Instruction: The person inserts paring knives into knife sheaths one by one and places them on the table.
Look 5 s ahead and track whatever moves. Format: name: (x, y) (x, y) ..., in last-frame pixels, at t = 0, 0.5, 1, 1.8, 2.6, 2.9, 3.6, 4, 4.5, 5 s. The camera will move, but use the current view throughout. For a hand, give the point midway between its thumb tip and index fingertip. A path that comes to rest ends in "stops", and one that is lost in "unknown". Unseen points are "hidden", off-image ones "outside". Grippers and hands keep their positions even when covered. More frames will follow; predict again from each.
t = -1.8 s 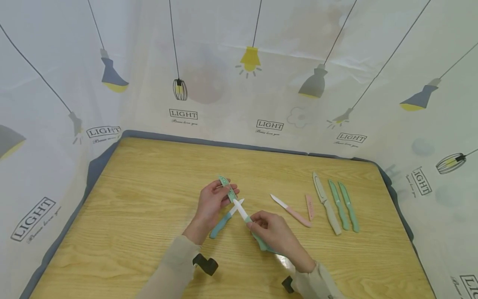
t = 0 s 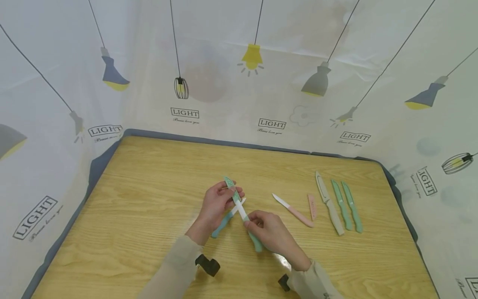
green paring knife: (247, 223) (247, 222) (248, 221) (246, 217) (246, 214) (244, 211) (243, 211) (244, 211) (245, 211) (262, 211)
green knife sheath: (232, 189) (233, 190) (234, 191) (235, 191) (234, 190) (231, 188) (230, 188) (233, 191) (236, 194) (254, 193)
right hand: (245, 219) (245, 217) (245, 215) (244, 211) (243, 208) (244, 211) (243, 210) (243, 208) (245, 208) (262, 209)

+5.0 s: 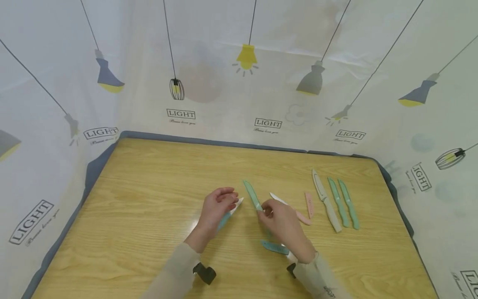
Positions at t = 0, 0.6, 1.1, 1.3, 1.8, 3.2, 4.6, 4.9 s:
green paring knife: (260, 210) (322, 202) (350, 203) (358, 204) stops
green knife sheath: (251, 193) (315, 184) (344, 187) (352, 189) stops
blue knife sheath: (276, 248) (276, 248) (276, 248) (276, 248) (276, 248) (276, 248) (263, 227) (249, 217)
left hand: (235, 190) (213, 188) (205, 190) (204, 190) (201, 190) (260, 221) (265, 225) (252, 214)
right hand: (259, 208) (316, 197) (344, 199) (351, 201) (356, 205) (341, 197) (332, 198) (325, 197)

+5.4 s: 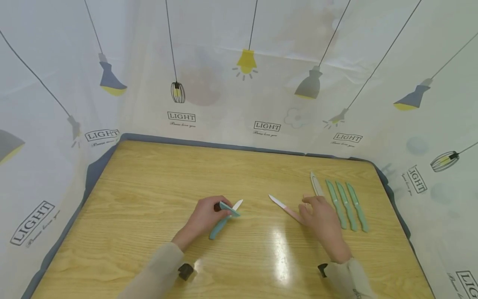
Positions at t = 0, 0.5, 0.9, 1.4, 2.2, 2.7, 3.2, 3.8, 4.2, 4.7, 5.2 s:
blue paring knife: (226, 218) (226, 218) (226, 218) (225, 219) (236, 218) (242, 221) (252, 217) (247, 225) stops
blue knife sheath: (229, 208) (211, 201) (202, 199) (199, 201) (200, 199) (204, 200) (208, 195) (218, 195) (222, 196) (225, 196) (228, 198)
left hand: (233, 207) (217, 196) (209, 193) (204, 188) (206, 191) (210, 192) (213, 187) (222, 186) (225, 187) (229, 188) (233, 190)
right hand: (299, 201) (265, 208) (243, 213) (226, 216) (232, 221) (243, 218) (250, 214) (246, 220) stops

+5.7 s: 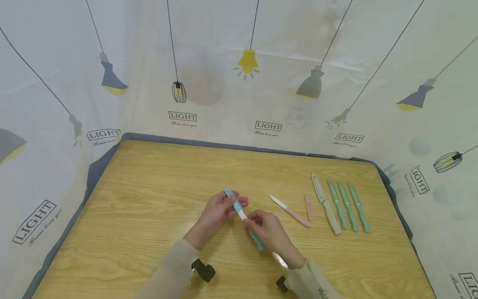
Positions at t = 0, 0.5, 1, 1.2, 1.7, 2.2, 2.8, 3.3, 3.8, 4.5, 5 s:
blue paring knife: (247, 223) (245, 218) (246, 218) (246, 219) (249, 220) (281, 212) (335, 207) (367, 207) (370, 210) stops
blue knife sheath: (234, 200) (230, 198) (234, 200) (234, 201) (239, 205) (271, 195) (330, 190) (361, 192) (363, 197) stops
left hand: (238, 193) (235, 191) (239, 193) (239, 194) (241, 196) (225, 190) (208, 188) (200, 188) (198, 188) (200, 189) (201, 191)
right hand: (245, 217) (247, 219) (247, 219) (246, 220) (250, 219) (278, 211) (330, 204) (361, 205) (365, 210) (348, 204) (311, 203)

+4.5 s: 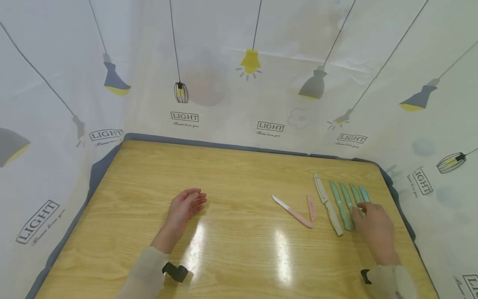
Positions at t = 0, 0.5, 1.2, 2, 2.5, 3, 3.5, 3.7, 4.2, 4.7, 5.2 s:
pink knife sheath: (311, 208) (311, 208) (311, 207) (291, 205) (260, 213) (258, 216) (261, 216) (261, 216) (261, 219) (255, 211) (240, 202)
left hand: (202, 189) (203, 191) (204, 191) (205, 191) (207, 193) (229, 196) (259, 211) (264, 215) (260, 215) (260, 207) (242, 193)
right hand: (350, 205) (313, 204) (310, 211) (292, 205) (263, 210) (268, 209) (290, 203) (293, 204) (295, 203) (295, 204) (291, 205)

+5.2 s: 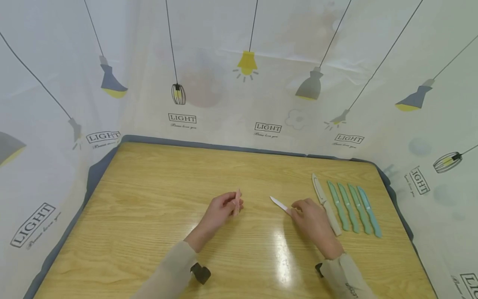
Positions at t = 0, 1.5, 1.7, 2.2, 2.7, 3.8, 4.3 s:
pink paring knife: (290, 213) (290, 213) (290, 213) (284, 214) (269, 221) (254, 229) (254, 230)
pink knife sheath: (238, 203) (224, 205) (225, 205) (227, 203) (229, 201) (232, 198) (233, 198)
left hand: (240, 195) (227, 197) (228, 197) (229, 195) (231, 195) (235, 192) (236, 192)
right hand: (289, 205) (290, 212) (289, 213) (282, 212) (267, 220) (253, 227) (252, 227)

